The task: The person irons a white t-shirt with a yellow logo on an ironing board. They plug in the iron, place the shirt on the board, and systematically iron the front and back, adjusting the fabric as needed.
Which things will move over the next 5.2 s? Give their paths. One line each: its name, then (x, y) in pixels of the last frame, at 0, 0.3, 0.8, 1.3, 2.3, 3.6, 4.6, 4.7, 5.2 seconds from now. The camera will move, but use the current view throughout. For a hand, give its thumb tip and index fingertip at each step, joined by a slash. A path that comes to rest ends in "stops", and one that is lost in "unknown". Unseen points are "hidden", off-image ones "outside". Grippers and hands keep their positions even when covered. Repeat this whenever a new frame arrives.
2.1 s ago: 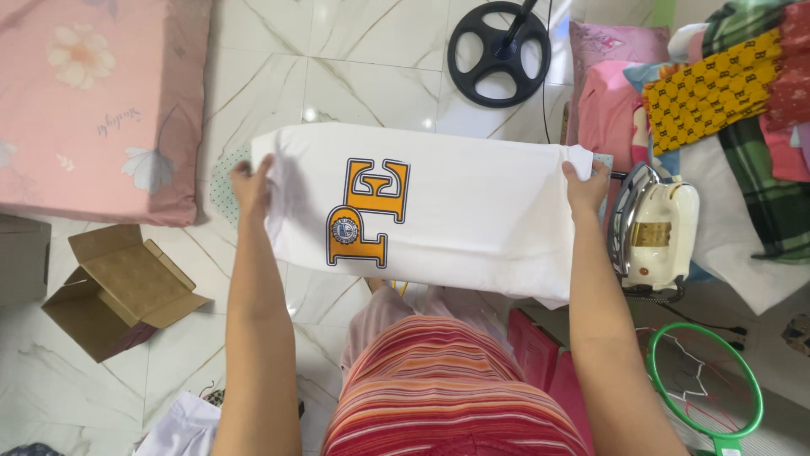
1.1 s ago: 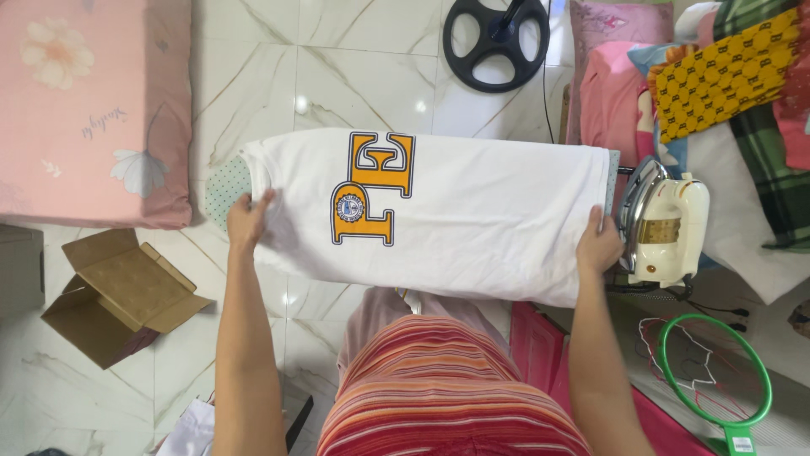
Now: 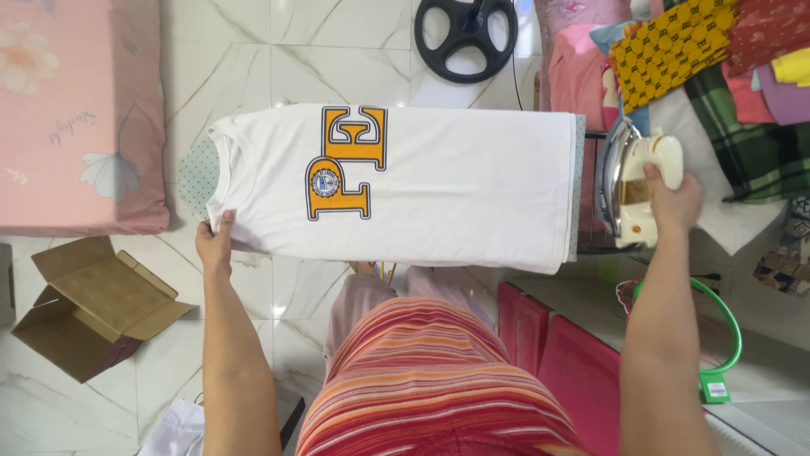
white t-shirt with yellow logo: (399, 186) (396, 185) (398, 183) (391, 186) (364, 190) (356, 197) (371, 191) (364, 192) (366, 200)
cream clothes iron: (642, 187) (587, 206) (540, 201) (460, 193) (332, 185) (268, 228) (384, 214) (357, 212) (480, 214)
left hand: (230, 211)/(220, 220) (223, 212)/(222, 217) (221, 210)/(226, 209) (222, 211)/(227, 209) (220, 216)/(227, 213) (210, 218)/(210, 223) (222, 203)/(208, 214) (233, 199)/(207, 204) (260, 187)/(214, 174)
right hand: (646, 165)/(661, 176) (585, 208)/(618, 204) (532, 206)/(556, 187) (451, 199)/(471, 176) (317, 190)/(347, 173) (261, 241)/(272, 220) (358, 217)/(383, 195) (325, 219)/(348, 198) (465, 209)/(491, 200)

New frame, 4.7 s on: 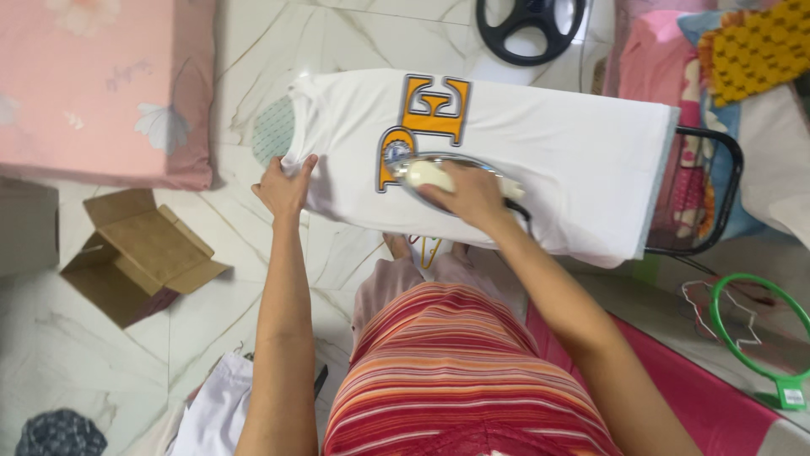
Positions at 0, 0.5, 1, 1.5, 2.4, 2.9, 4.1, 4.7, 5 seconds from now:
cream clothes iron: (456, 185) (578, 202) (633, 213) (592, 182) (538, 160) (621, 181) (467, 149) (636, 209) (624, 220)
left hand: (314, 161)/(285, 164) (345, 151)/(303, 133) (400, 174)/(383, 137) (291, 128)/(286, 132) (292, 129)/(280, 135) (307, 140)/(294, 131) (309, 137)/(301, 139) (300, 144)/(265, 134) (306, 175)/(288, 172)
right hand: (420, 189)/(440, 171) (562, 195)/(587, 189) (637, 196)/(654, 200) (580, 175)/(605, 171) (515, 157)/(537, 147) (585, 155)/(624, 154) (430, 153)/(453, 149) (626, 217)/(646, 200) (613, 229)/(641, 224)

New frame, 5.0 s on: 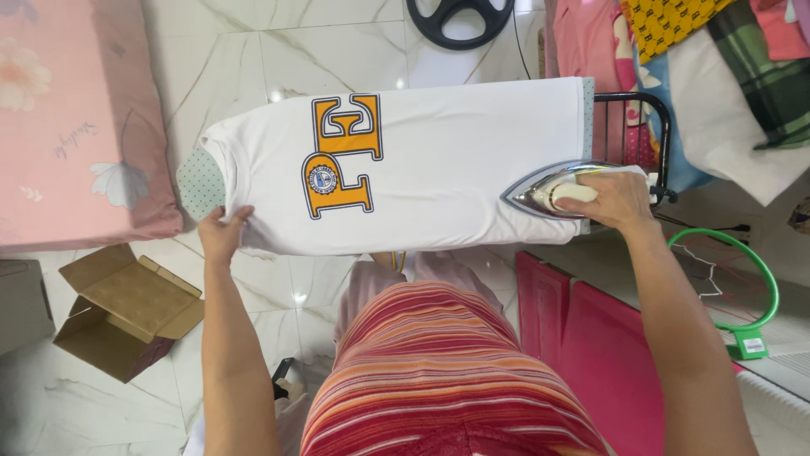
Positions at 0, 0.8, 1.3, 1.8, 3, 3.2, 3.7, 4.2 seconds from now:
white t-shirt with yellow logo: (397, 174) (425, 164) (420, 164) (410, 170) (397, 182) (397, 182) (402, 167) (413, 149)
cream clothes iron: (570, 193) (455, 189) (364, 187) (577, 156) (631, 140) (647, 150) (661, 131) (661, 131)
left hand: (252, 208)/(235, 208) (241, 192)/(239, 194) (237, 195)/(227, 201) (226, 197)/(205, 200) (449, 180)/(437, 140) (422, 183)/(408, 145) (262, 193)/(213, 185) (241, 137)/(235, 124)
right hand: (559, 204)/(586, 194) (424, 193)/(448, 182) (328, 198)/(344, 174) (581, 133)/(601, 134) (648, 104)/(667, 117) (673, 110)/(683, 126) (572, 158)/(604, 136) (606, 128)/(610, 126)

